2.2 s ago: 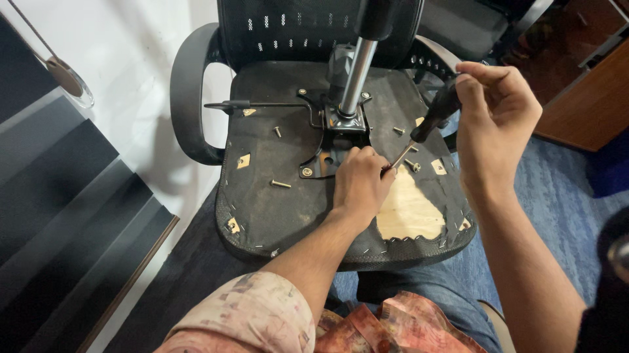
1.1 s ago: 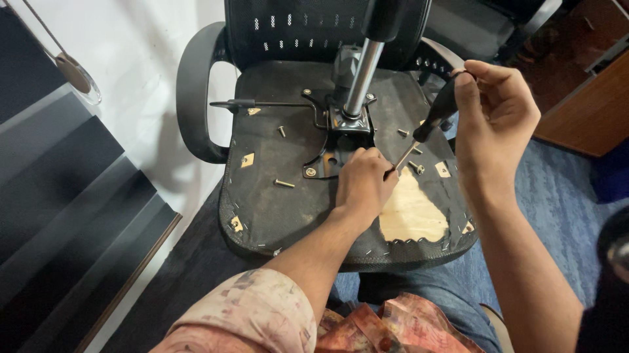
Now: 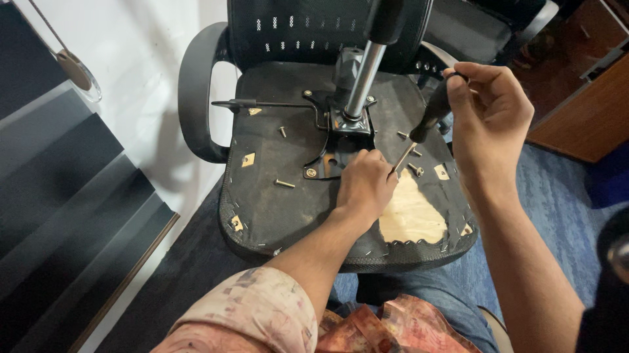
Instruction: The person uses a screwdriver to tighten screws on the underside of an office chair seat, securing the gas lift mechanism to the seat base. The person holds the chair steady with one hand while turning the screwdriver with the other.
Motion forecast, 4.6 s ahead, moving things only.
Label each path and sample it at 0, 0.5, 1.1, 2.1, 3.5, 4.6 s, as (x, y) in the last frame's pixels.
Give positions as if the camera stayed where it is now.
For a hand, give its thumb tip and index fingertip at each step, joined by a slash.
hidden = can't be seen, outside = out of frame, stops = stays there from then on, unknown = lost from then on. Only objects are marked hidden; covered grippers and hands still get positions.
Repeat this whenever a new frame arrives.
left hand: (395, 174)/(388, 177) (397, 172)/(392, 172) (398, 173)/(390, 174) (398, 173)/(391, 173) (396, 173)/(390, 175) (400, 172)/(400, 163)
right hand: (455, 82)/(456, 75) (452, 85)/(455, 82) (458, 76)/(463, 77) (454, 74)/(462, 72) (451, 78)/(466, 82) (442, 85)/(460, 68)

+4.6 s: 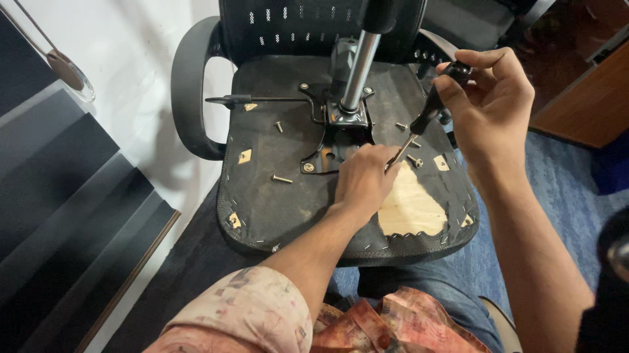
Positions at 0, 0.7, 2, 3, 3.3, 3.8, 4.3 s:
black-handled screwdriver: (425, 117) (433, 119) (422, 122) (423, 119) (418, 121) (427, 118) (458, 124)
left hand: (398, 165)/(398, 156) (394, 166)/(399, 158) (394, 167)/(393, 164) (393, 162)/(392, 165) (393, 161)/(392, 166) (390, 172)/(390, 165) (399, 189)/(380, 163)
right hand: (439, 75)/(457, 56) (445, 72)/(473, 62) (434, 94)/(453, 77) (434, 87)/(457, 72) (422, 85)/(449, 75) (450, 83)/(466, 62) (491, 81)/(505, 62)

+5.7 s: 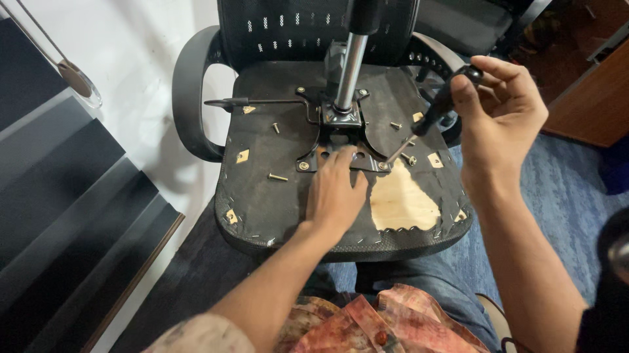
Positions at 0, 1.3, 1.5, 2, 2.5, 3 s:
black-handled screwdriver: (429, 118) (411, 113) (415, 114) (419, 117) (414, 118) (412, 118)
left hand: (361, 172)/(351, 149) (376, 151)/(377, 146) (385, 158)/(383, 158) (389, 156)/(391, 156) (389, 162)/(387, 157) (391, 166)/(391, 158)
right hand: (456, 78)/(473, 64) (422, 72)/(448, 69) (433, 72)/(446, 60) (426, 73)/(451, 68) (426, 67)/(442, 66) (421, 71)/(437, 75)

